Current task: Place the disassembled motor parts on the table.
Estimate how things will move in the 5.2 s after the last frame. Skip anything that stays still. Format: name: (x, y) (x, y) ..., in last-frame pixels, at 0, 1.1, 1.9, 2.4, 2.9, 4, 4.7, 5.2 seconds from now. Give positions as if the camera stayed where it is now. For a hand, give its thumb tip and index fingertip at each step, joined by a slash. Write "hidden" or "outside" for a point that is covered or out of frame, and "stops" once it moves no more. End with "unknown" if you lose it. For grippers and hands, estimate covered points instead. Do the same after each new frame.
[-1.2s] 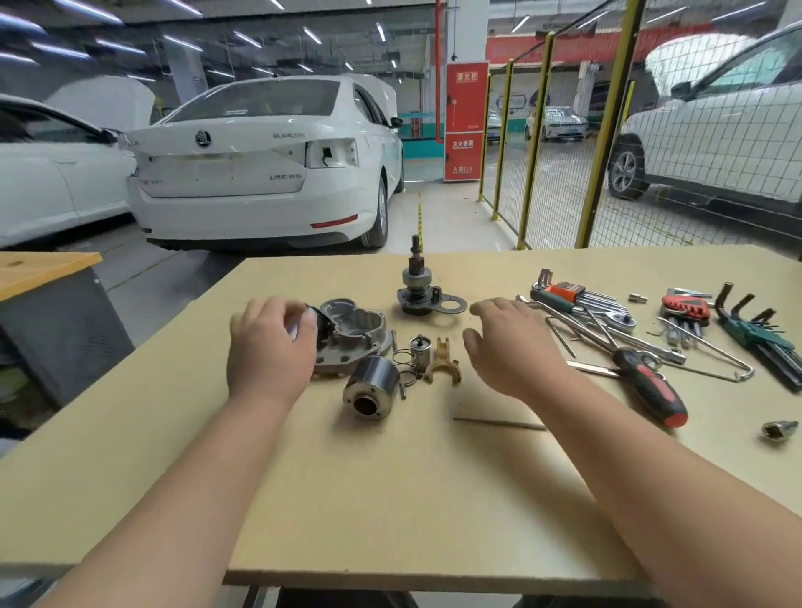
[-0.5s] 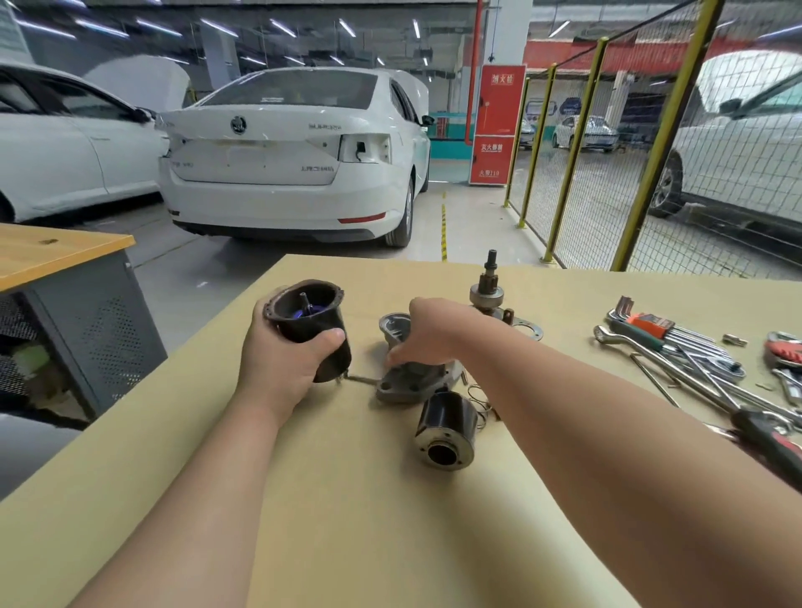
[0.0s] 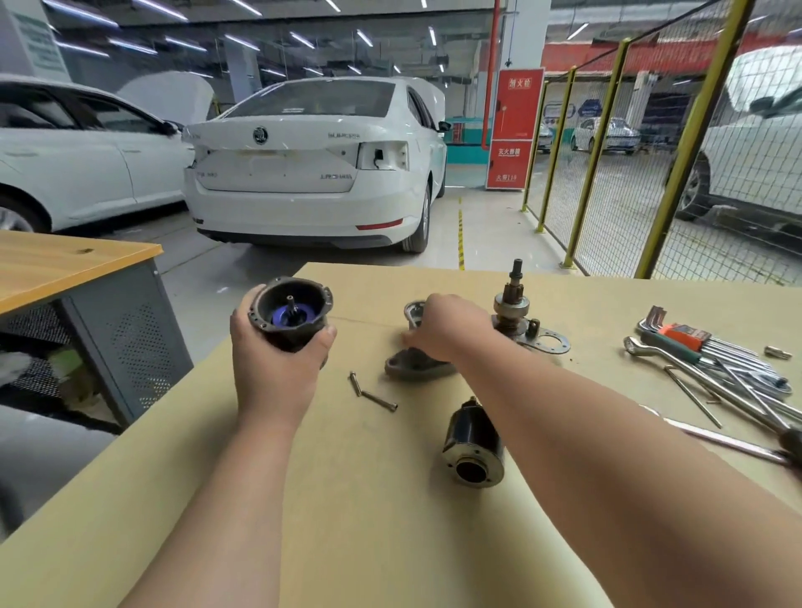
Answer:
black cylindrical motor housing: (292, 320) (343, 307) (393, 377) (413, 387) (420, 382) (443, 386) (458, 395) (414, 366)
gray cast metal end housing: (417, 349) (438, 330) stops
pair of steel bolts: (371, 395) hidden (453, 411) hidden hidden hidden hidden (504, 391)
left hand: (328, 330)/(267, 288) (382, 331)/(315, 261) (379, 330)/(410, 353) (403, 335)/(440, 354) (413, 329)/(436, 343) (466, 415)/(454, 325) (485, 417)/(466, 327) (444, 357)/(404, 310)
right hand: (407, 331)/(428, 328) (405, 396)/(411, 396) (459, 391)/(457, 400) (426, 428)/(412, 339) (431, 421)/(421, 348) (441, 370)/(476, 373) (464, 368)/(501, 375) (483, 335)/(481, 303)

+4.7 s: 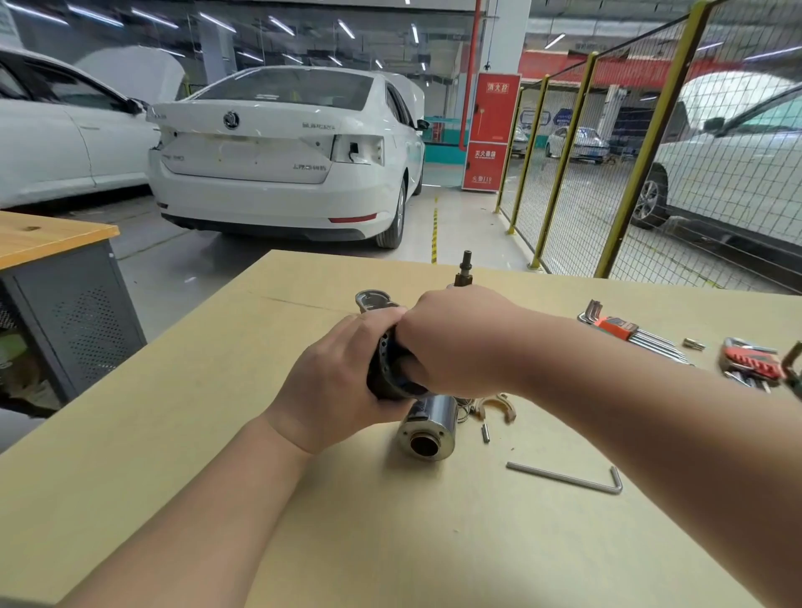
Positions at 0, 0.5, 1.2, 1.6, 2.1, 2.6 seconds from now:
black cylindrical motor housing: (390, 366) (352, 341) (362, 350) (331, 381) (352, 401) (338, 388)
left hand: (417, 389)/(402, 305) (383, 334)/(349, 289) (351, 308)/(386, 323) (366, 346)/(338, 363) (387, 359)/(334, 330) (458, 422)/(413, 386)
right hand: (401, 344)/(433, 350) (416, 312)/(420, 285) (376, 383)/(379, 327) (529, 324)/(543, 370) (491, 392)/(480, 365) (532, 360)/(523, 376)

